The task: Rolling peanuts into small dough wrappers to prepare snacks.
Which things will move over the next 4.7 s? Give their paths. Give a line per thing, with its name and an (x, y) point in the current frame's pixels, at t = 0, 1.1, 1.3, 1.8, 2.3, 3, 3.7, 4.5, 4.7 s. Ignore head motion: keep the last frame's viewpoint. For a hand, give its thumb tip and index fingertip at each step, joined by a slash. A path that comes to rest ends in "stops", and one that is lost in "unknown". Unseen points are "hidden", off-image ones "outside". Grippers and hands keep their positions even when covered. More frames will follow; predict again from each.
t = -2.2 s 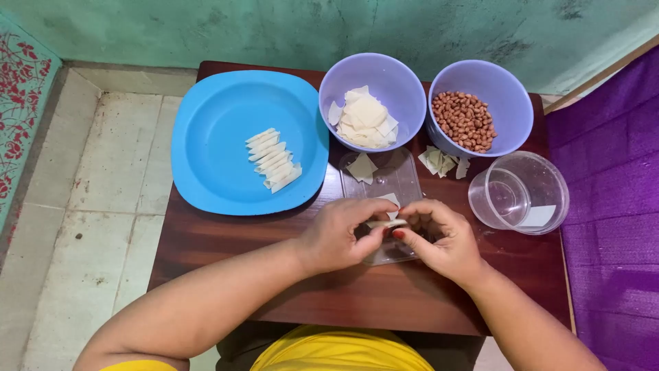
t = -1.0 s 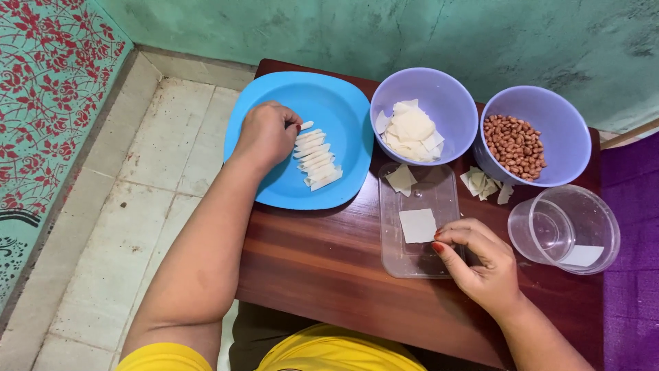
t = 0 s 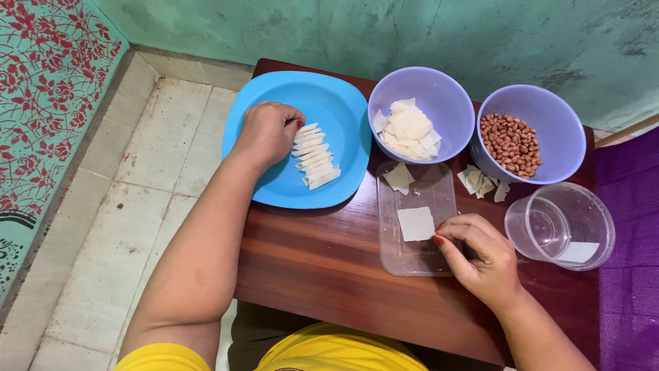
square dough wrapper: (416, 224) (416, 224) (418, 223) (436, 224) (431, 222) (433, 224) (425, 211) stops
pinch of peanuts: hidden hidden hidden hidden hidden (530, 122) (423, 231) hidden hidden
left hand: (295, 125)/(300, 122) (309, 128)/(310, 123) (355, 146)/(356, 146) (431, 259)/(439, 236) (428, 252)/(433, 231) (425, 251)/(440, 217) (423, 241)/(430, 217) (426, 233)/(423, 227) (425, 229)/(421, 226)
right hand: (439, 240)/(440, 234) (442, 225)/(439, 216) (436, 230)/(439, 217) (576, 184)/(566, 164) (533, 128)/(513, 119) (536, 128)/(534, 119) (435, 233)/(429, 230) stops

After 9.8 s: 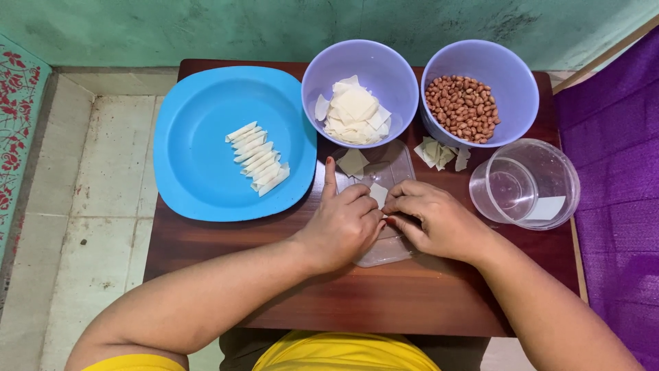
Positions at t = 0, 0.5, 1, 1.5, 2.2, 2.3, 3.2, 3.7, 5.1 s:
left hand: (384, 217)/(379, 212) (381, 218)/(378, 210) (378, 219)/(377, 211) (378, 216)/(377, 211) (377, 215)/(377, 208) (378, 216)/(377, 210) (374, 214)/(373, 206) (374, 211)/(373, 206) (375, 207)/(374, 199)

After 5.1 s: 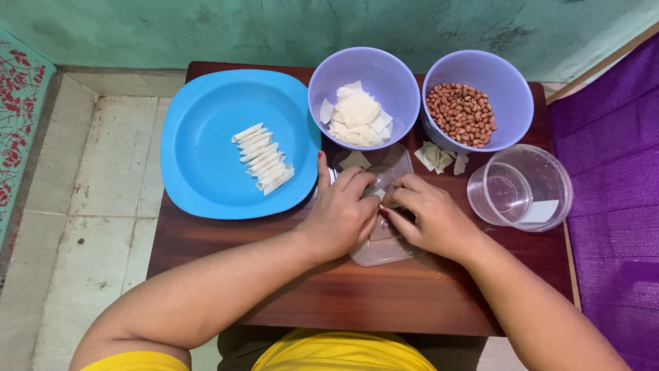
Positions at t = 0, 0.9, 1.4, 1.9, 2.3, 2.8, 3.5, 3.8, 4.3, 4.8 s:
square dough wrapper: (379, 198) (380, 203) (382, 204) (383, 203) (381, 204) (392, 206) stops
right hand: (388, 213)/(389, 205) (388, 214)/(385, 202) (388, 214)/(387, 203) (390, 211)/(391, 206) (390, 213)/(389, 208) (541, 182)/(523, 161) (525, 191)/(503, 169) (537, 191)/(515, 153) (416, 199)/(399, 174) (414, 204)/(387, 183)

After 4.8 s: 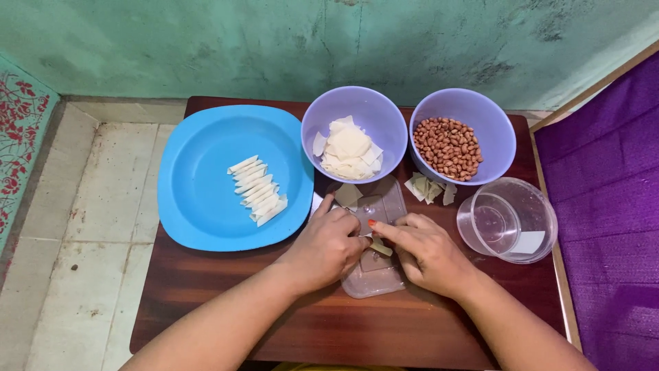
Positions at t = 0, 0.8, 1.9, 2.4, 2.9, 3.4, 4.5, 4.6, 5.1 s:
right hand: (404, 240)/(376, 221) (405, 241)/(375, 227) (380, 251)/(379, 241) (381, 246)/(380, 241) stops

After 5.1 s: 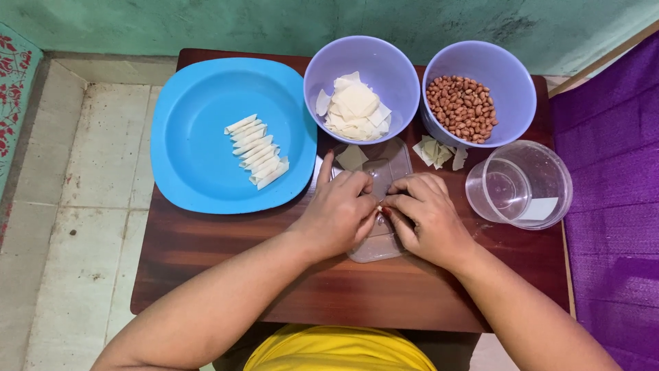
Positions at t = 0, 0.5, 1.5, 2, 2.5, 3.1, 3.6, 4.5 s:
square dough wrapper: (380, 208) (380, 206) (379, 207) (381, 208) (392, 213) (391, 217) (382, 219) (390, 220)
left hand: (375, 210)/(372, 204) (374, 207)/(371, 201) (374, 205)/(372, 200) (376, 204)/(376, 201) (381, 220)/(383, 212) (381, 225)/(387, 214) (379, 225)/(386, 216) (382, 229)/(382, 222)
right hand: (387, 209)/(386, 205) (389, 209)/(386, 204) (385, 210)/(386, 205) (388, 213)/(386, 205) (387, 223)/(385, 201) (391, 218)/(392, 211) stops

